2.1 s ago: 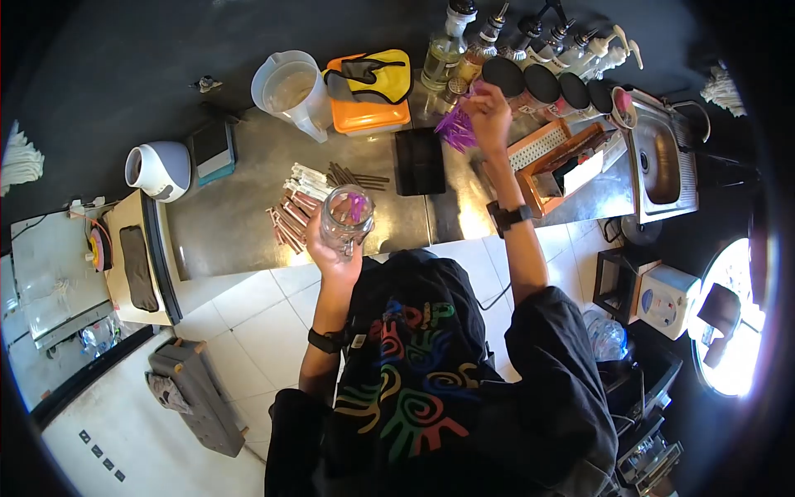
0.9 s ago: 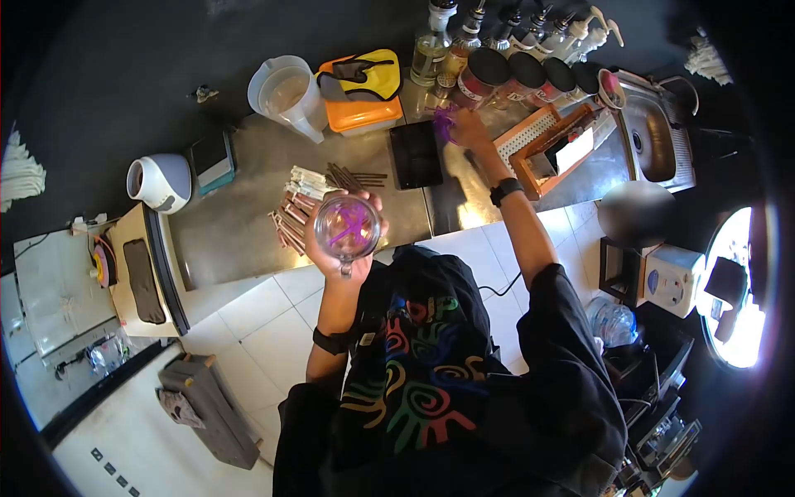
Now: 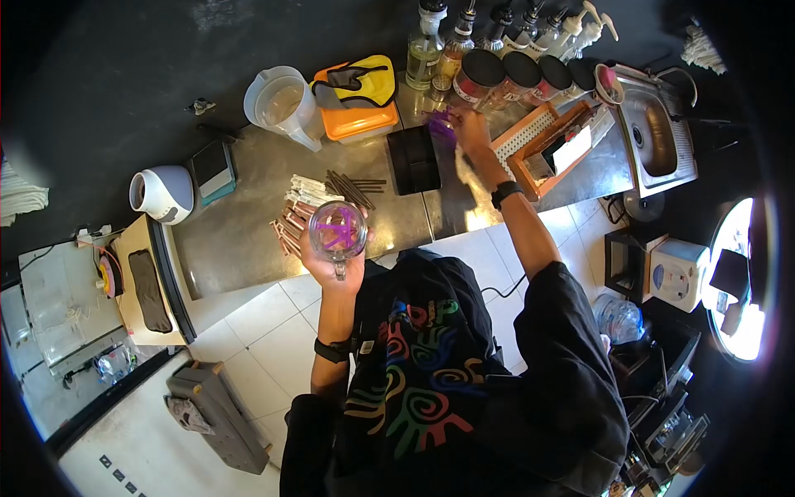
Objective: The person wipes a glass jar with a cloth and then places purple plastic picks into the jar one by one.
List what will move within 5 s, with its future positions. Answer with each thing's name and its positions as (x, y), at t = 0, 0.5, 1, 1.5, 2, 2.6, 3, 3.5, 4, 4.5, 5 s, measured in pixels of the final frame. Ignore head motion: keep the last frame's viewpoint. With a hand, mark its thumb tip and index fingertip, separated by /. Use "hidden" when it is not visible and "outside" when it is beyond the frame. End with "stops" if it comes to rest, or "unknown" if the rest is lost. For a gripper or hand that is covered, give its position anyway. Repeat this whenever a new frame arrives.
glass jar with handle: (338, 232) (359, 208) (369, 210) (374, 211) (344, 224) (350, 220) (349, 222) (356, 209) (366, 206) (358, 210) (346, 213)
bunch of purple plastic picks: (442, 124) (439, 125) (384, 192) hidden hidden hidden hidden hidden hidden hidden hidden
bunch of purple plastic picks: hidden hidden hidden hidden hidden hidden (449, 128) (442, 105) (377, 173) hidden hidden
left hand: (303, 227)/(327, 200) (321, 204)/(349, 185) (330, 204)/(357, 185) (330, 208)/(354, 187) (308, 221)/(330, 199) (319, 218)/(337, 198) (315, 221)/(333, 200) (322, 209)/(346, 187) (367, 205)/(359, 182) (322, 207)/(349, 185) (315, 214)/(336, 191)
right hand: (454, 118)/(453, 113) (475, 97)/(473, 87) (424, 173)/(424, 152) (426, 108)/(414, 92) (449, 137)/(452, 120) (455, 133)/(455, 124) (462, 130)/(461, 128) (440, 126)/(439, 121) (380, 203)/(381, 176) (445, 113)/(450, 105) (452, 136)/(457, 121)

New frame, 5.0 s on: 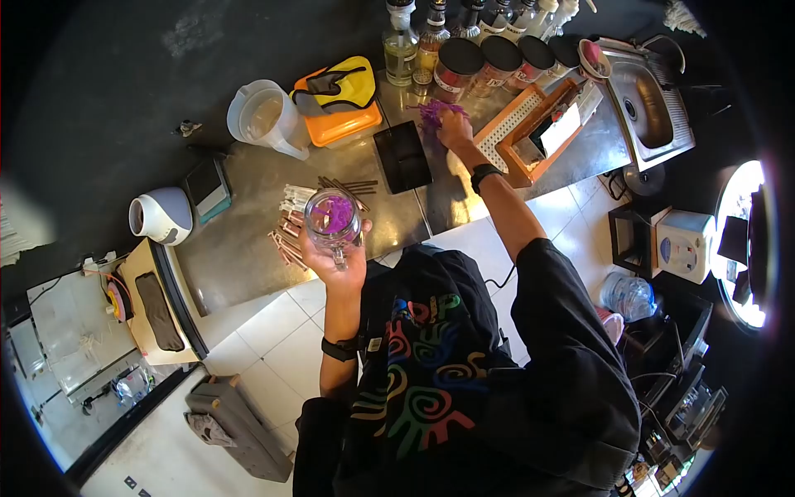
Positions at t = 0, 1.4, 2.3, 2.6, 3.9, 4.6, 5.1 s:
glass jar with handle: (333, 220) (362, 203) (356, 208) (356, 213) (337, 207) stops
bunch of purple plastic picks: hidden (363, 137) (344, 197) (328, 198) (325, 217) hidden hidden
left hand: (302, 224)/(320, 199) (326, 202)/(345, 179) (320, 201)/(345, 179) (318, 203)/(342, 180) (303, 211)/(326, 181) (293, 206)/(316, 182) (292, 207)/(315, 183)
right hand: (439, 129)/(442, 114) (372, 155)/(374, 143) (365, 186)/(364, 170) (362, 201)/(354, 183) (322, 202)/(314, 181) (329, 214)/(317, 201) (347, 210)/(336, 187)

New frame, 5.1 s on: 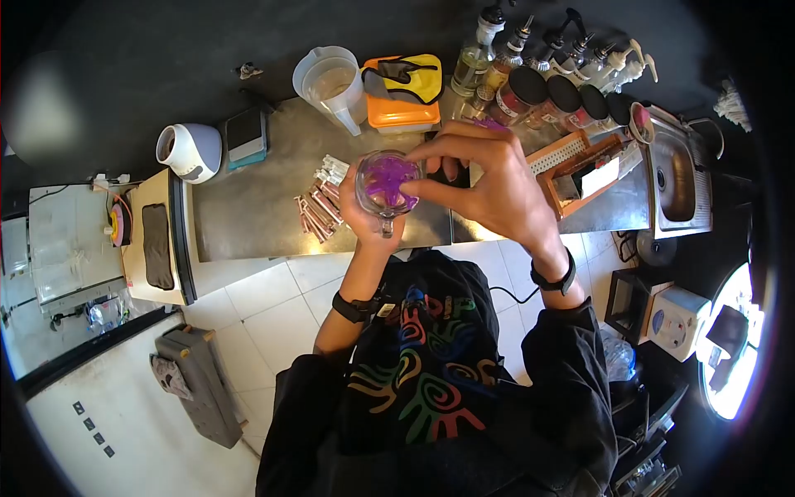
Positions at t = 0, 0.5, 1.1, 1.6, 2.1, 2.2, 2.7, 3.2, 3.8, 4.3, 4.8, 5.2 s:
glass jar with handle: (388, 185) (383, 187) (427, 167) (403, 208) (401, 201) (400, 201) (385, 195) (371, 206) (377, 209) (389, 195) (406, 191) (395, 196)
bunch of purple plastic picks: hidden hidden hidden hidden hidden hidden hidden hidden (487, 133) (501, 126) (420, 182) hidden
left hand: (349, 170)/(379, 155) (349, 173)/(376, 158) (371, 165)/(391, 149) (361, 171)/(401, 170) (356, 172)/(397, 165) (355, 173)/(397, 167) (353, 178)/(395, 169) (332, 199)/(377, 184) (339, 192)/(382, 184) (352, 180)/(392, 171) (365, 173)/(406, 164) (356, 177)/(400, 169)
right hand: (423, 183)/(420, 159) (410, 212)/(404, 136) (416, 177)/(425, 124) (429, 251)/(429, 202) (450, 209)/(453, 191) (456, 210)/(461, 190) (481, 131)/(481, 112) (486, 145)/(494, 140) (494, 144)/(499, 138) (507, 126)/(505, 120) (437, 184)/(436, 146) (420, 201)/(415, 153)

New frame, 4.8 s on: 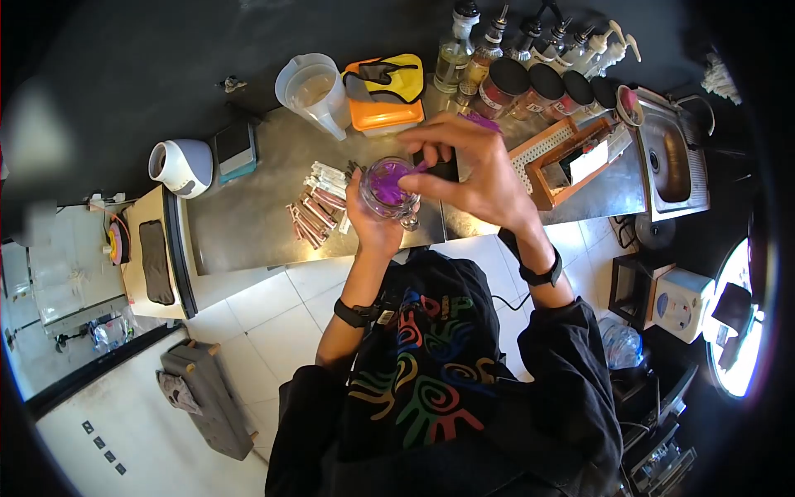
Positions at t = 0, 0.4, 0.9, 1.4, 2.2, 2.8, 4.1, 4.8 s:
glass jar with handle: (390, 190) (378, 196) (374, 191) (371, 205) (377, 186) (364, 184) stops
left hand: (348, 175)/(388, 164) (339, 180)/(381, 169) (342, 184)/(367, 160) (343, 186)/(380, 174) (343, 170)/(379, 158) (333, 175)/(371, 156) (326, 186)/(372, 166) (329, 181)/(369, 164)
right hand: (414, 179)/(409, 142) (399, 198)/(391, 150) (373, 219)/(367, 142) (470, 106)/(456, 97) (409, 144)/(390, 120) (452, 139)/(465, 125) (476, 131)/(478, 128) (470, 128)/(472, 130)

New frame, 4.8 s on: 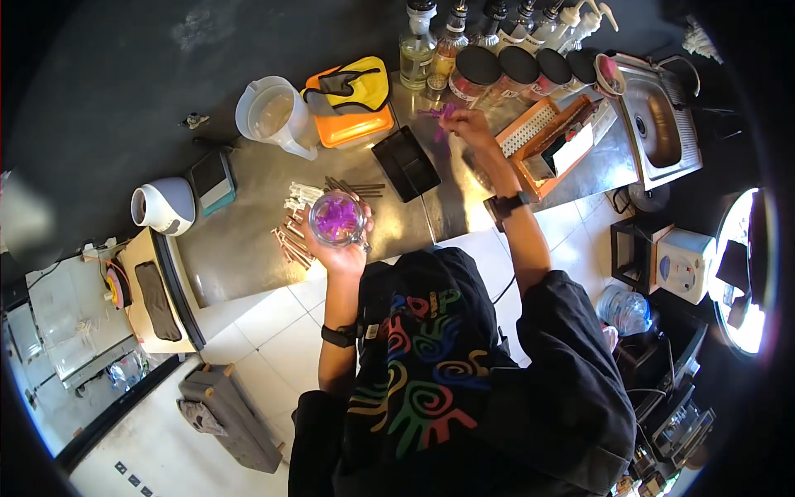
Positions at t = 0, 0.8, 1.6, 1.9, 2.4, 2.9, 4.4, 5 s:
glass jar with handle: (337, 220) (357, 209) (365, 219) (362, 226) (359, 223) (356, 221) (331, 211) (362, 210)
bunch of purple plastic picks: (443, 121) (349, 215) hidden hidden hidden hidden hidden hidden
left hand: (301, 217)/(339, 192) (312, 203)/(350, 176) (320, 207)/(359, 190) (310, 214)/(348, 193) (303, 218)/(355, 190) (302, 217)/(352, 189) (305, 213)/(340, 194) (332, 200)/(363, 180)
right hand: (443, 127)/(446, 128) (364, 213)/(344, 177) (374, 196)/(376, 180) (365, 235)/(367, 219) (360, 207)/(362, 189) (367, 203)/(374, 184) (450, 144)/(454, 130) (363, 203)/(351, 184)

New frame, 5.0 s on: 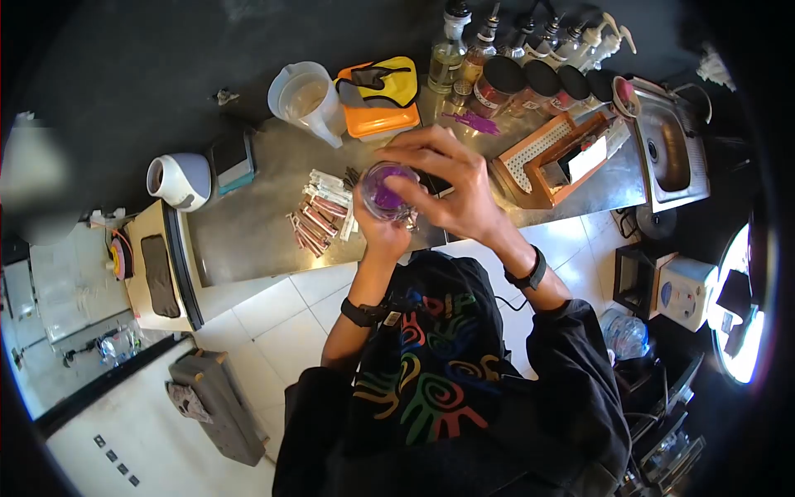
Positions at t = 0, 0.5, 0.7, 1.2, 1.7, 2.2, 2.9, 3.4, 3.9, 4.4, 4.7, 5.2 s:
glass jar with handle: (389, 191) (351, 226) (357, 223) (370, 215) (379, 216) (382, 216) (377, 227) (387, 218) (405, 205) (395, 213) (385, 214) (372, 182)
bunch of purple plastic picks: hidden hidden (461, 128) (470, 132) (470, 140) (466, 132) (479, 131) (477, 133) (438, 188) hidden hidden hidden
left hand: (361, 178)/(392, 162) (322, 217)/(357, 198) (324, 214)/(360, 195) (336, 206)/(375, 190) (342, 205)/(383, 191) (344, 202)/(388, 194) (344, 211)/(382, 199) (354, 201)/(392, 192) (367, 182)/(392, 162) (358, 185)/(401, 175) (344, 196)/(386, 184) (341, 179)/(380, 164)
right hand: (399, 173)/(390, 153) (471, 134)/(475, 121) (471, 139)/(472, 126) (482, 133)/(482, 125) (476, 131)/(473, 128) (471, 123)/(473, 139) (479, 125)/(479, 145) (508, 104)/(499, 121) (463, 111)/(460, 175) (480, 133)/(438, 134) (473, 168)/(478, 158) (468, 176)/(477, 170)

